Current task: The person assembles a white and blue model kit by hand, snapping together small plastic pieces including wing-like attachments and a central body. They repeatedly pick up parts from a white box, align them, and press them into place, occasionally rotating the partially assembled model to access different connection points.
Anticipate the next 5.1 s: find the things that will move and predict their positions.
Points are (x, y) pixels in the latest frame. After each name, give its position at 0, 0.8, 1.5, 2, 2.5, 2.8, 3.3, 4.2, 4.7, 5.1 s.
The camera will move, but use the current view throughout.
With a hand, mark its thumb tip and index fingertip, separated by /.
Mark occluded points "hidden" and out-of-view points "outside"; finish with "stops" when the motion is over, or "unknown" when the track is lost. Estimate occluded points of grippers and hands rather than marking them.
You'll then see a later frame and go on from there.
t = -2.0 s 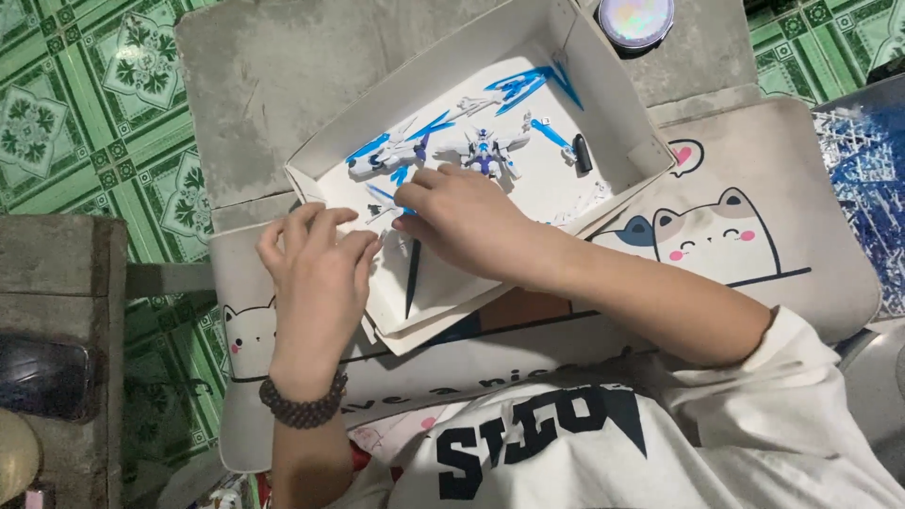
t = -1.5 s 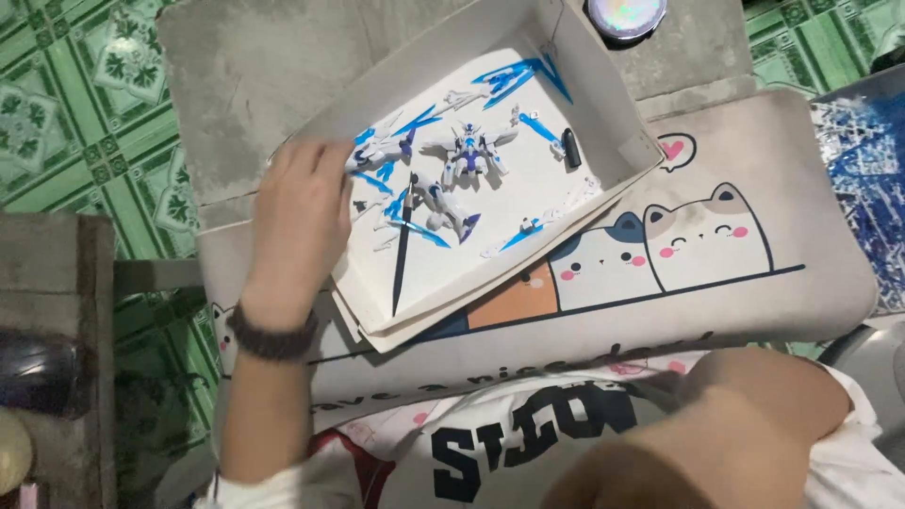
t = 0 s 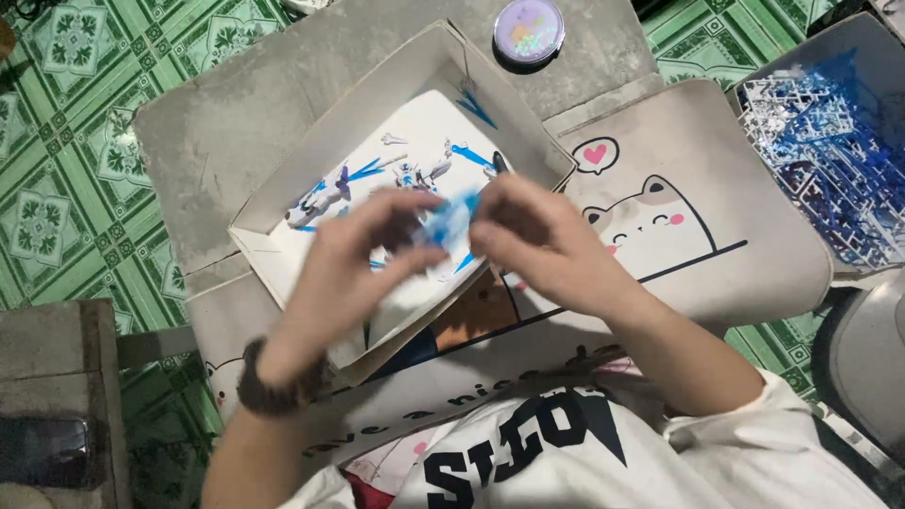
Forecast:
blue and white model wing assembly: (451, 223) (442, 295) (432, 309) (429, 335) (418, 343) (422, 345) (412, 345) (401, 347) (398, 355) (392, 341)
left hand: (443, 257)/(441, 203) (416, 328)/(430, 347) (408, 331)/(430, 330) (408, 337)/(421, 330) (384, 323)/(400, 325) (384, 331)/(404, 329) (381, 335)/(393, 327) (375, 332)/(382, 317) (369, 343)/(378, 324) (359, 340)/(335, 326)
right hand: (481, 235)/(476, 234) (448, 264)/(468, 302) (437, 322)/(455, 329) (432, 329)/(459, 340) (434, 318)/(443, 335) (440, 320)/(439, 338) (427, 370)/(426, 355) (417, 347)/(412, 325) (421, 344)/(405, 338) (451, 373)/(443, 353)

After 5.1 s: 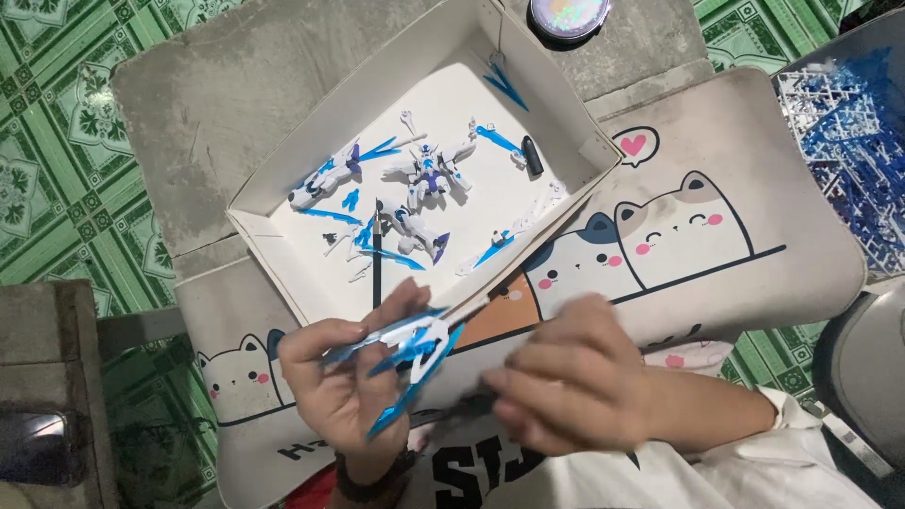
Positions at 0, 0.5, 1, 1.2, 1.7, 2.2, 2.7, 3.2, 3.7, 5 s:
blue and white model wing assembly: (417, 346) (476, 295) (460, 299) (460, 300) (473, 300) (466, 294) (462, 313) (443, 299) (454, 285) (457, 289)
left hand: (386, 349)/(358, 333) (442, 338)/(442, 324) (450, 325)/(435, 270) (445, 328)/(434, 272) (465, 354)/(472, 316) (464, 334)/(469, 302) (458, 334)/(454, 315) (448, 312)/(433, 299) (446, 304)/(428, 283) (432, 320)/(382, 313)
right hand: (486, 387)/(480, 366) (495, 278)/(441, 286) (480, 309)/(474, 229) (481, 311)/(465, 242) (491, 305)/(455, 231) (483, 313)/(462, 229) (476, 310)/(462, 255) (470, 321)/(450, 287) (478, 306)/(466, 274) (484, 318)/(473, 278)

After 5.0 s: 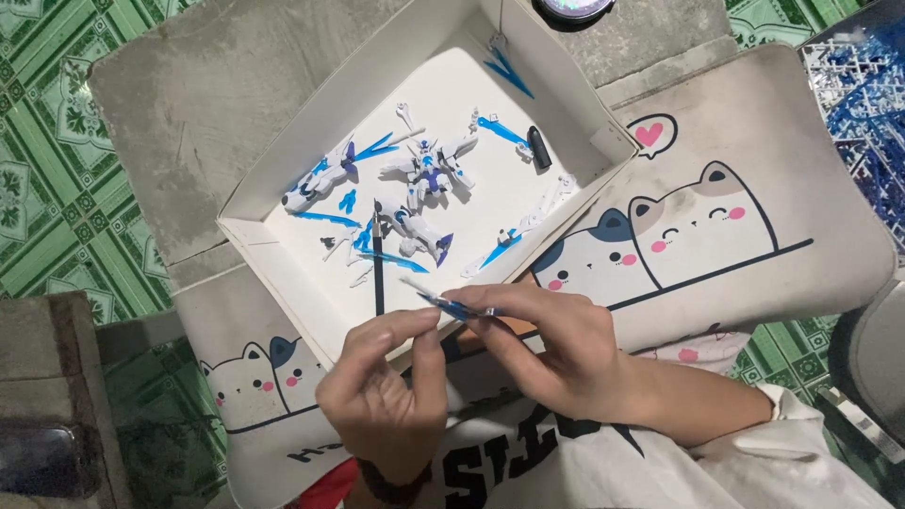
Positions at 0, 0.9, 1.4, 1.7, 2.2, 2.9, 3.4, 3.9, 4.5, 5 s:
blue and white model wing assembly: (455, 307) (454, 306) (448, 313) (445, 290) (409, 261) (401, 253) (401, 248) (415, 232) (402, 249) (398, 261)
left hand: (430, 336)/(376, 338) (450, 326)/(398, 300) (448, 329)/(373, 300) (440, 314)/(366, 278) (417, 283)/(323, 221) (409, 269)/(321, 213) (407, 265)/(310, 210) (387, 264)/(303, 185) (384, 257)/(390, 254) (379, 271)/(395, 285)
right hand: (485, 336)/(471, 297) (492, 335)/(476, 295) (501, 329)/(476, 303) (484, 310)/(466, 281) (446, 294)/(424, 270) (431, 280)/(414, 265) (419, 285)/(420, 254) (435, 242)/(433, 202) (415, 257)/(407, 238) (421, 269)/(410, 256)

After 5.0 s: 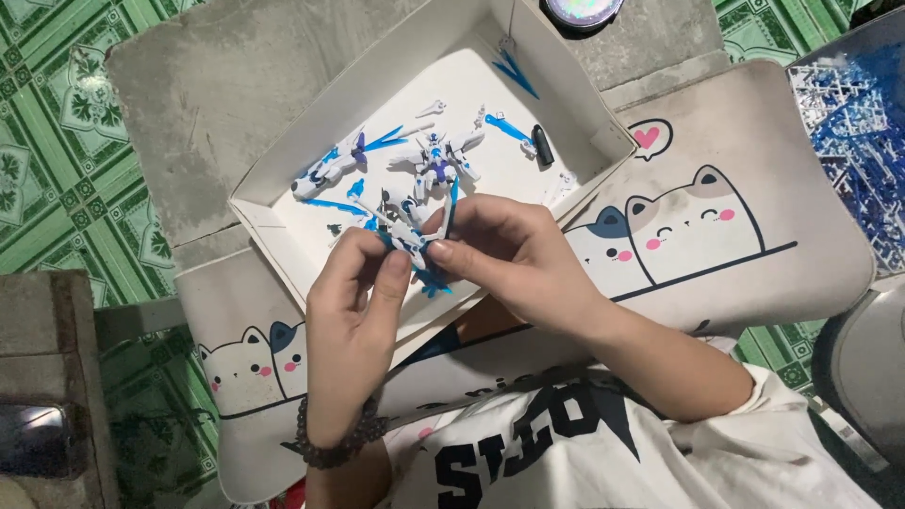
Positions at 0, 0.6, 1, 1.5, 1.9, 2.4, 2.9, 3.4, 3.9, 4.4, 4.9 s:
blue and white model wing assembly: (416, 246) (423, 269) (506, 232) (529, 230) (476, 288) (461, 325) (462, 304) (456, 284) (449, 283) (451, 279) (457, 274)
small translucent blue model piece: (430, 288) (430, 288) (430, 288) (442, 289) (454, 327) (461, 359) (452, 333) hidden hidden hidden hidden
left hand: (398, 254)/(411, 270) (404, 287)/(409, 288) (418, 305)/(421, 293) (436, 303)/(428, 293) (449, 340)/(447, 339) (452, 364)/(458, 369) (455, 355)/(438, 340) (448, 306)/(413, 265) (446, 298)/(428, 263) (445, 296)/(418, 248) (441, 294)/(425, 285)
right hand: (438, 254)/(427, 242) (448, 273)/(421, 224) (524, 244)/(528, 205) (553, 242)/(559, 204) (507, 302)/(507, 268) (498, 332)/(503, 307) (492, 323)/(486, 295) (483, 305)/(464, 274) (483, 303)/(467, 290) (489, 295)/(464, 276) (487, 284)/(465, 266)

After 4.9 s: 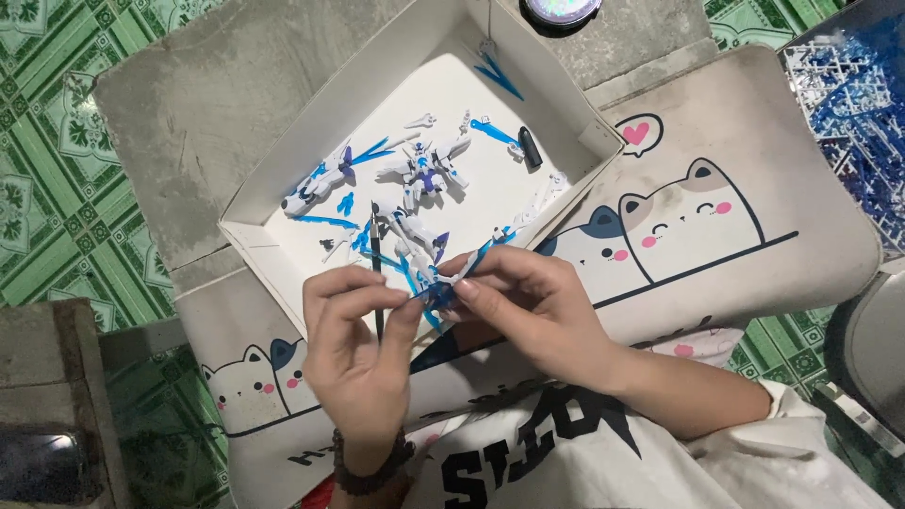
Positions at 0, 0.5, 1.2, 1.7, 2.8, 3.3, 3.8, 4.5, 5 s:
blue and white model wing assembly: (437, 286) (427, 280) (439, 280) (437, 276) (445, 283) (448, 277) (445, 279) (445, 293) (451, 315)
left hand: (421, 306)/(405, 298) (411, 310)/(397, 301) (429, 305)/(409, 307) (430, 303)/(413, 302) (422, 317)/(423, 296) (417, 311)/(437, 287) (429, 317)/(435, 291) (429, 320)/(420, 281) (441, 330)/(433, 307)
right hand: (467, 295)/(445, 277) (457, 310)/(458, 290) (459, 307)/(451, 252) (462, 304)/(450, 280) (464, 297)/(449, 269) (473, 284)/(471, 215) (461, 304)/(461, 231) (463, 310)/(463, 239) (469, 318)/(487, 262)

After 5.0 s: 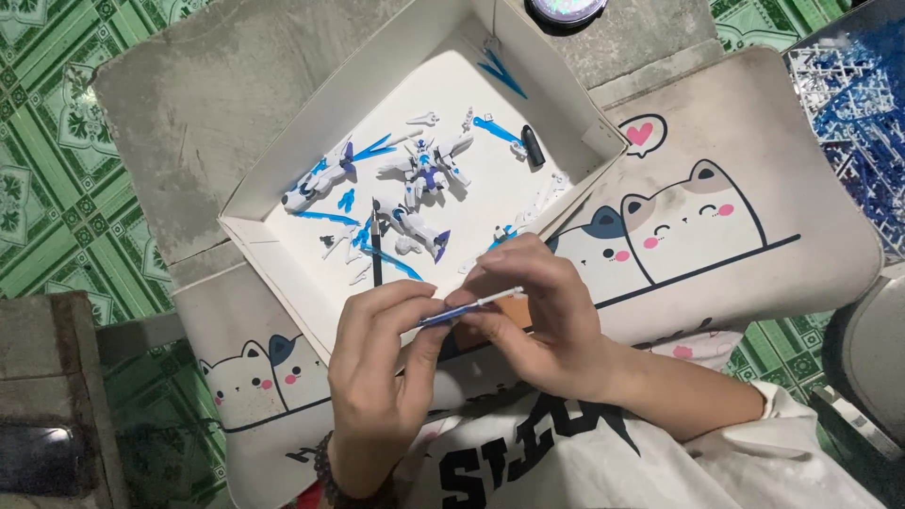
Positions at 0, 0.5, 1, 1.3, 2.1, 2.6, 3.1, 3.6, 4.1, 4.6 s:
blue and white model wing assembly: (455, 312) (462, 326) (468, 321) (469, 316) (469, 332) (466, 328) (441, 316) stops
left hand: (445, 327)/(437, 304) (432, 330)/(442, 315) (452, 337)/(448, 310) (460, 337)/(452, 316) (473, 356)/(450, 341) (477, 342)/(453, 332) (436, 334)/(422, 326) (404, 343)/(425, 312) (427, 343)/(425, 314) (436, 331)/(427, 306)
right hand: (473, 316)/(493, 259) (481, 327)/(509, 284) (479, 326)/(466, 321) (466, 313)/(466, 309) (467, 327)/(464, 324) (462, 325)/(461, 324) (468, 317)/(453, 294) (475, 319)/(458, 287) (466, 333)/(452, 307) (457, 327)/(450, 309)

